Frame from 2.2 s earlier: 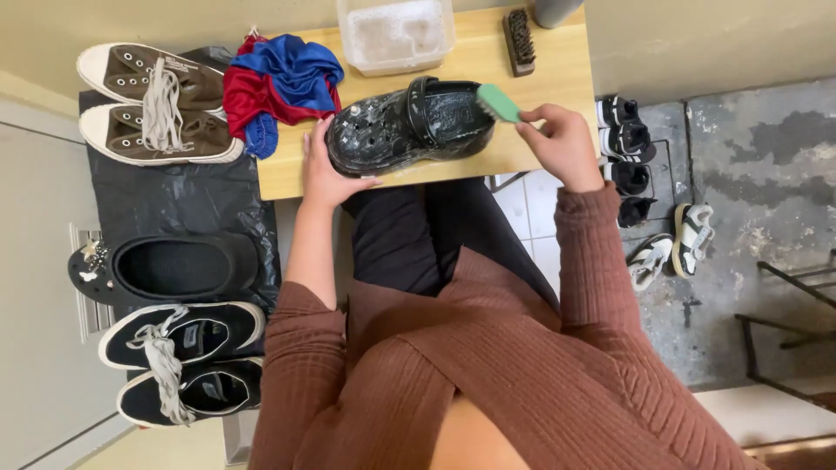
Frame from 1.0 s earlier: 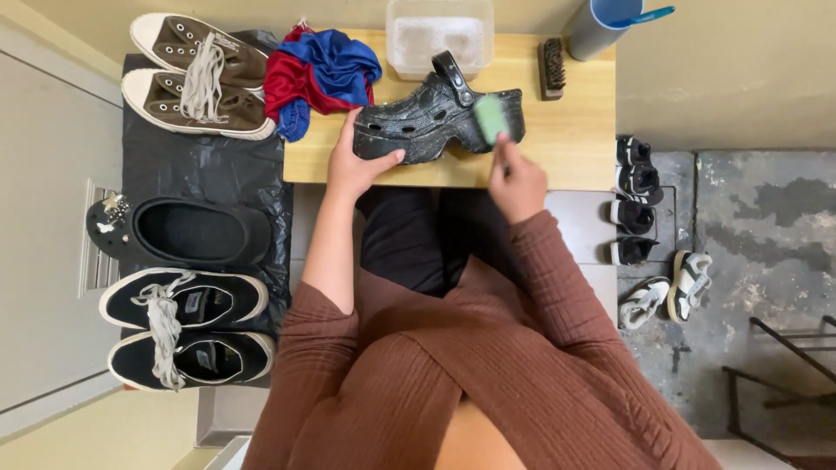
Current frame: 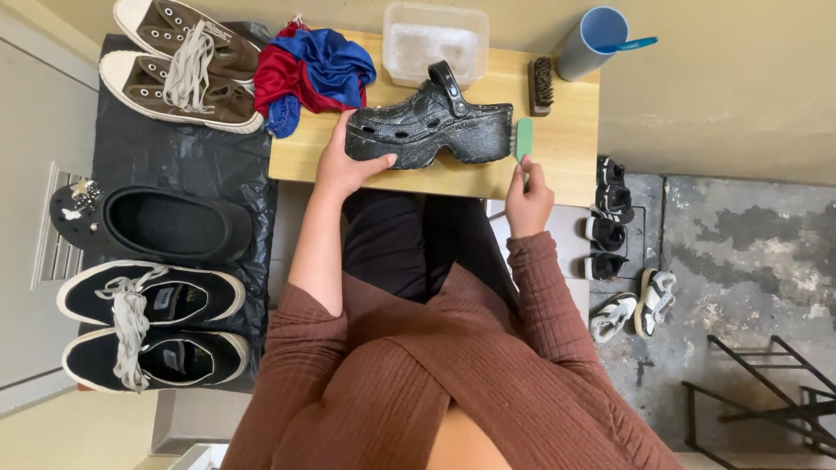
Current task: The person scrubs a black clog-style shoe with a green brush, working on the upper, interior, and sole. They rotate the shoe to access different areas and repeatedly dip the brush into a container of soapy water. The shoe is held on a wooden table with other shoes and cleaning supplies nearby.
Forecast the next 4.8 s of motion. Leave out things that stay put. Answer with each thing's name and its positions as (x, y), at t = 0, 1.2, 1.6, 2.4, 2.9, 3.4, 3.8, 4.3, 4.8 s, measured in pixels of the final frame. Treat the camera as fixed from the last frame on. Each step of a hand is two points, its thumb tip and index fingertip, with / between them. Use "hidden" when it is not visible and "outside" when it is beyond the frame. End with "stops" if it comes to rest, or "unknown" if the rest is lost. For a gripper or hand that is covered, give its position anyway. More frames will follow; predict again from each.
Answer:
black platform clog: (428, 128) (430, 130) (428, 130) (424, 128) (429, 126) (429, 127) (429, 127) (427, 137) (429, 153)
green scrub brush: (524, 146) (522, 126) (483, 146) (441, 111) (452, 154) (496, 153) (517, 130) (519, 140) (513, 102)
left hand: (398, 159)/(355, 105) (399, 159)/(356, 105) (399, 161)/(355, 105) (399, 161)/(356, 107) (400, 156)/(356, 102) (399, 159)/(356, 104) (398, 161)/(355, 106) (396, 171)/(356, 111) (384, 195)/(353, 127)
right hand: (521, 169)/(516, 171) (519, 147)/(517, 145) (479, 175)/(478, 165) (443, 141)/(443, 127) (464, 183)/(458, 165) (497, 179)/(495, 183) (519, 150)/(517, 152) (517, 160)/(516, 164) (517, 123)/(517, 115)

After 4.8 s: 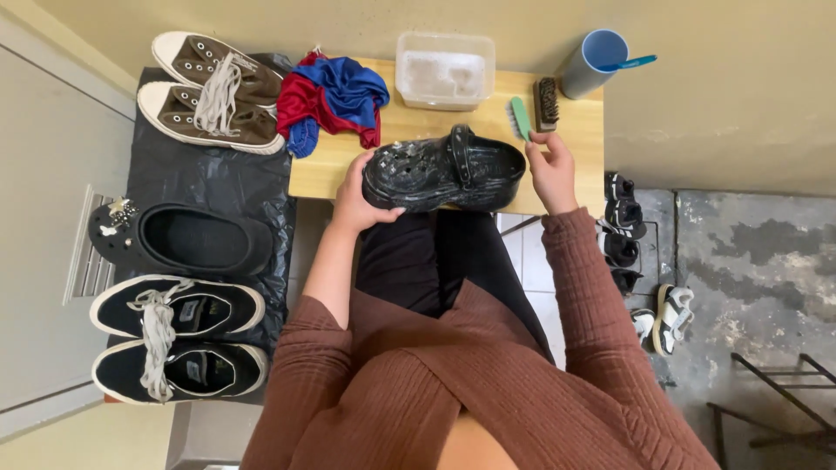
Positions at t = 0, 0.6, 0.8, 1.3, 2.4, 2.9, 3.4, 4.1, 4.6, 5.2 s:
green scrub brush: (522, 123) (478, 75) (482, 79) (503, 81) (481, 169) (476, 172) (471, 173) (485, 153) (473, 179) (512, 160)
right hand: (528, 143)/(527, 135) (487, 86)/(489, 84) (489, 94)/(492, 89) (513, 94)/(523, 102) (482, 178)/(488, 176) (472, 182)/(480, 177) (475, 181)/(478, 174) (489, 157)/(497, 153) (469, 182)/(475, 177) (524, 162)/(536, 159)

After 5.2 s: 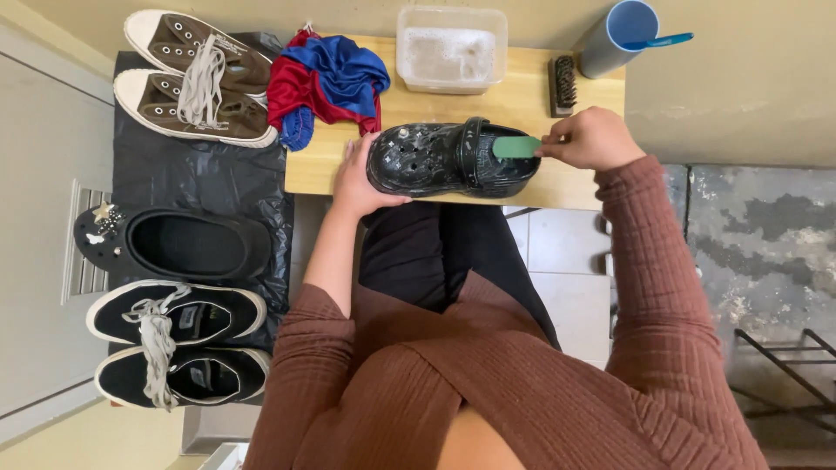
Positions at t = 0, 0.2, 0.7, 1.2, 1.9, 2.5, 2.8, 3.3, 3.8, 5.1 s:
green scrub brush: (522, 148) (492, 166) (530, 152) (506, 141) (495, 134) (537, 143) (517, 155) (510, 168) (509, 167) (491, 170)
right hand: (536, 150)/(549, 146) (494, 175)/(502, 168) (546, 154)/(561, 150) (521, 144)/(533, 139) (517, 132)/(526, 143) (555, 151)/(568, 147) (531, 163)/(541, 159) (528, 166)/(544, 172) (526, 162)/(540, 170) (500, 168)/(511, 172)

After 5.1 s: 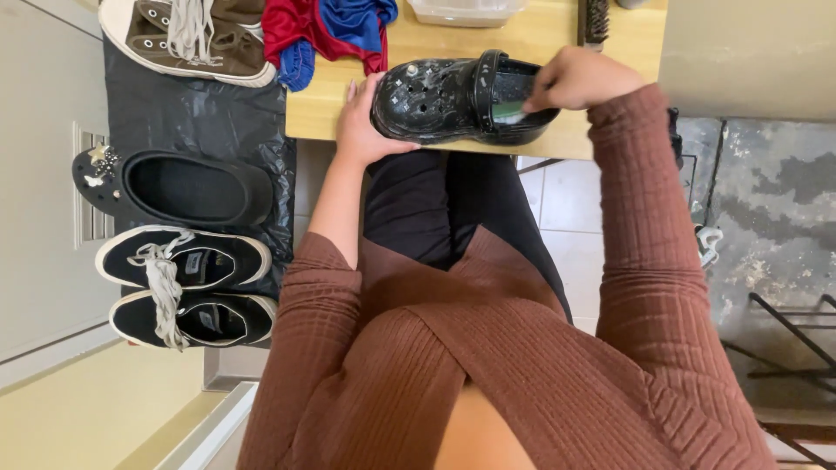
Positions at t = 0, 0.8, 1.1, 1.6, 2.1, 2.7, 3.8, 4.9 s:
green scrub brush: (512, 111) (525, 101) (529, 98) outside outside (662, 9) (678, 60) (515, 84)
right hand: (523, 109)/(535, 114) (481, 107)/(481, 108) (553, 81)/(555, 83) outside (532, 1)/outside (697, 84)/(678, 91) (679, 131)/(675, 108) (529, 96)/(530, 92)

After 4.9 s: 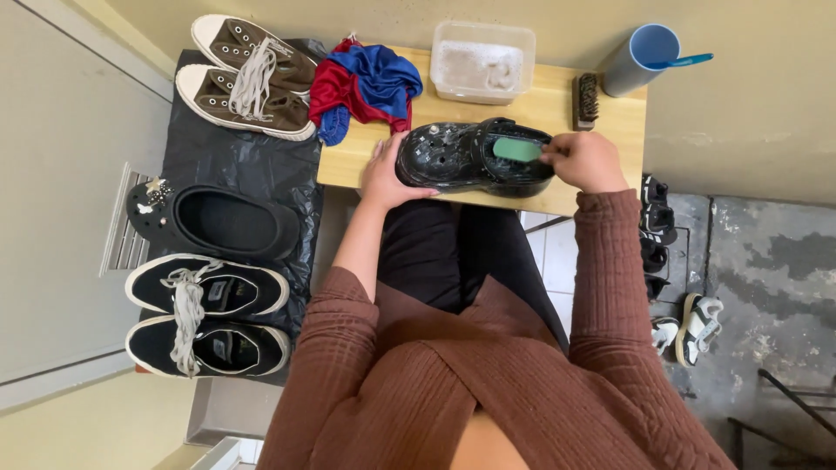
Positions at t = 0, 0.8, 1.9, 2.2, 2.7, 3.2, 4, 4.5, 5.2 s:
green scrub brush: (524, 151) (517, 150) (534, 144) (534, 144) (534, 144) (533, 146) (506, 160) (499, 160) (494, 143)
right hand: (536, 161)/(537, 158) (535, 165)/(539, 155) outside (673, 438)/(712, 436) (608, 168)/(619, 141) (557, 153)/(569, 152) (516, 155)/(517, 152) (504, 157)/(504, 156) (499, 147)/(496, 147)

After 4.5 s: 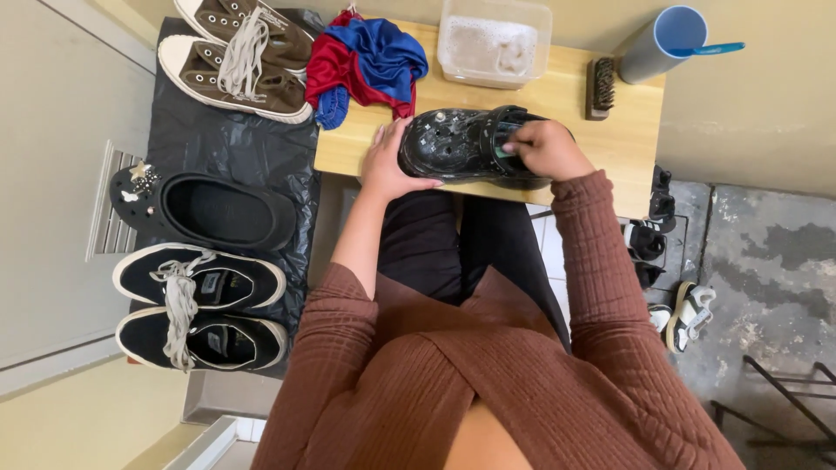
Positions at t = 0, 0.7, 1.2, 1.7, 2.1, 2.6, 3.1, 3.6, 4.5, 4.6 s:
green scrub brush: (506, 149) (501, 130) (510, 127) (523, 138) (524, 147) (545, 138) (562, 138) (568, 138) (537, 151) (533, 161)
right hand: (509, 144)/(510, 142) (505, 132)/(501, 132) (515, 133)/(509, 132) (542, 134)/(540, 133) (552, 149)/(548, 147) (578, 139)/(573, 146) (596, 142)/(590, 146) (606, 147)/(592, 148) (563, 151)/(567, 163) (569, 151)/(571, 162)

